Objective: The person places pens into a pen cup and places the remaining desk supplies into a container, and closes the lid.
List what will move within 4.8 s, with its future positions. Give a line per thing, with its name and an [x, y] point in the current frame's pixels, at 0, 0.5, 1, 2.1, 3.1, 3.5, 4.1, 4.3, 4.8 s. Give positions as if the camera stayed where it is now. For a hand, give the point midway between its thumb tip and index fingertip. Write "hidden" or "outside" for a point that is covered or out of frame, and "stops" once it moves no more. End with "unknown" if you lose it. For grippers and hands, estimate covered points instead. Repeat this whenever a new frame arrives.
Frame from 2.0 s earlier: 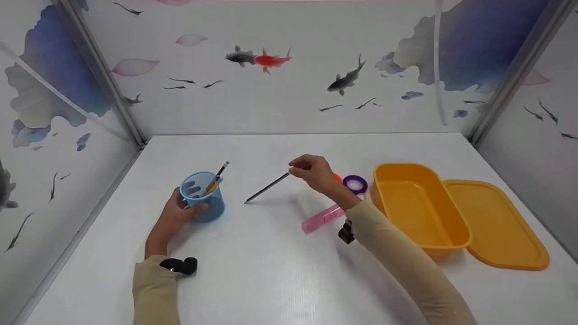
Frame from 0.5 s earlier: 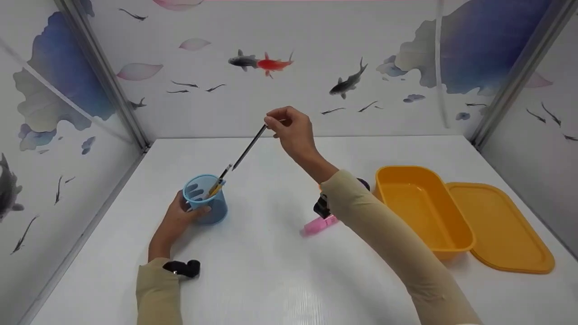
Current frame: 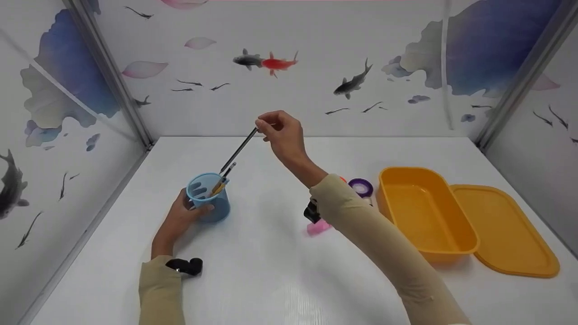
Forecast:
dark pencil: [238, 151] [229, 164] [226, 170] [219, 180] stops
right hand: [262, 123] [250, 138] [247, 148] [240, 159] [264, 163] [291, 166] [333, 182] [350, 184] [398, 169]

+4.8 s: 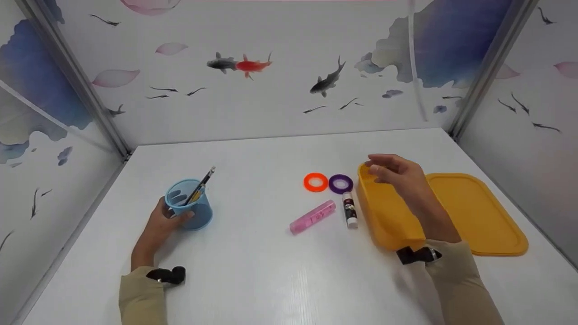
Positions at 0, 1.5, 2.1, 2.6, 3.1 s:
left hand: [190, 202] [188, 204] [165, 192] [174, 165] [219, 164]
right hand: [373, 162] [432, 184] [432, 189] unknown

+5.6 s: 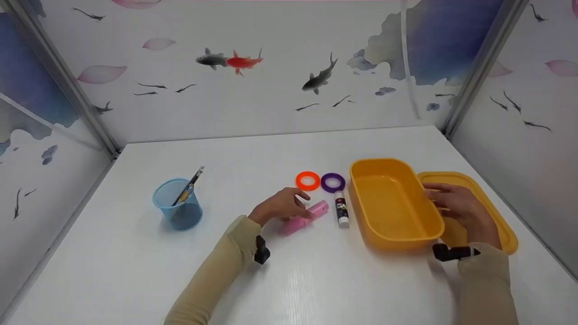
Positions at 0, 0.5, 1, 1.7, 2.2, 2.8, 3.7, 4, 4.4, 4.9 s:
pink glue tube: [306, 217] [306, 217] [319, 206] [352, 183] [376, 186] [397, 195] [405, 211] [412, 212] stops
left hand: [315, 209] [317, 213] [329, 201] [356, 173] [378, 177] [399, 189] [401, 201] [407, 196] [396, 182] [371, 174]

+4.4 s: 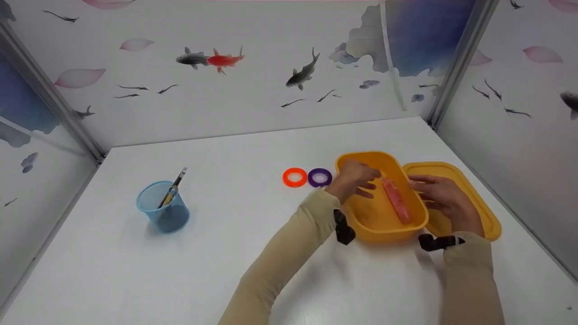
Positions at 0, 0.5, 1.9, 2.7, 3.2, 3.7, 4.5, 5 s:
black and white glue stick: [327, 204] [327, 204] [327, 204] [329, 204] [327, 204] [338, 192] [368, 180] [380, 186]
left hand: [381, 174] [355, 168] [332, 187] [335, 196] [332, 197] [343, 183] [371, 172] [383, 178]

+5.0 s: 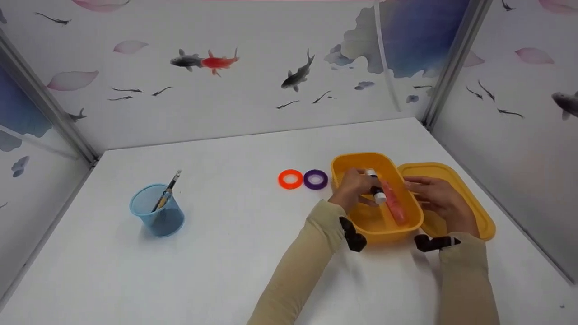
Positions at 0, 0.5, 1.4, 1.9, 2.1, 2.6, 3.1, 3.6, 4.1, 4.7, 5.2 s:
black and white glue stick: [376, 187] [380, 202] stops
left hand: [378, 180] [383, 197] [387, 185] [369, 172] [354, 169] [317, 163] [298, 164] [292, 170] [295, 177] [294, 178] [297, 182]

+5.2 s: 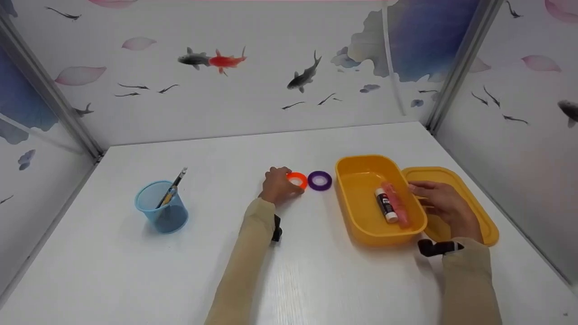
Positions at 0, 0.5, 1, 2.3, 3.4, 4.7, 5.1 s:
orange tape roll: [296, 181] [294, 184] [299, 176] [358, 173] [368, 180] [360, 192] [360, 192]
left hand: [301, 183] [298, 186] [305, 180] [360, 177] [369, 187] [335, 162] [327, 172]

